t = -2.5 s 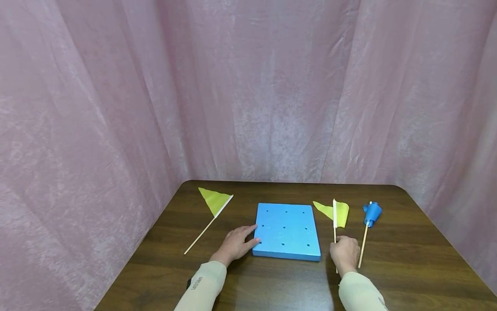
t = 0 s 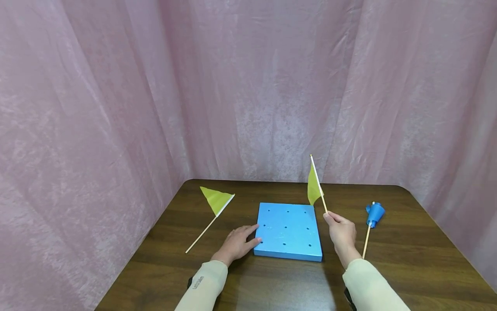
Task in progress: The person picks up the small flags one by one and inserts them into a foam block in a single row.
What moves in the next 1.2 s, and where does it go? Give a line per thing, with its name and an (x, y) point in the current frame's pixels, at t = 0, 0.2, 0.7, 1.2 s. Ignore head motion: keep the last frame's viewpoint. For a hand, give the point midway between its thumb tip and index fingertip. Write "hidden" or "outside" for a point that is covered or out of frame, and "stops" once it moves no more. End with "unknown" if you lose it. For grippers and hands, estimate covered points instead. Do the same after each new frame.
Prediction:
yellow triangular flag on a stick: (320, 191) (317, 187) (321, 181) (319, 179)
right hand: (324, 213) (319, 207) (316, 202) (314, 199)

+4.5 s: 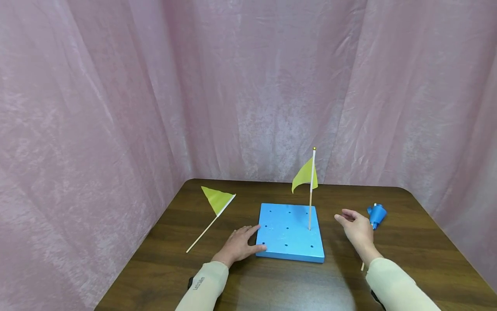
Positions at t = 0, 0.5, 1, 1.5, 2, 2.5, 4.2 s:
blue triangular flag on a stick: (374, 225) (374, 225) (374, 225) (374, 225) (373, 226) (363, 223) (355, 213)
right hand: (336, 212) (361, 219) (365, 234) (364, 240) (362, 242) (364, 242) (357, 235)

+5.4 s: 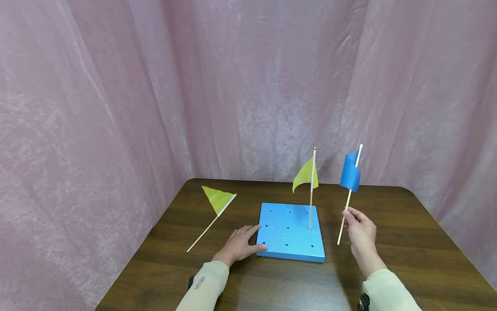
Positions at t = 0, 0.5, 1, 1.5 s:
blue triangular flag on a stick: (352, 186) (347, 183) (341, 169) (329, 154)
right hand: (341, 209) (337, 206) (332, 193) (323, 181)

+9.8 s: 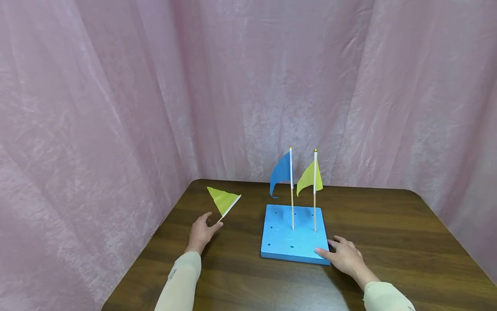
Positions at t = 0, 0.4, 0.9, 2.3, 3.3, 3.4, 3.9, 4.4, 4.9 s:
yellow triangular flag on a stick: (224, 214) (224, 214) (224, 214) (226, 214) (231, 195) (231, 192) (236, 185) (244, 179) hidden
left hand: (214, 217) (212, 220) (210, 225) (211, 228) (221, 216) (223, 215) (232, 208) (240, 202) unknown

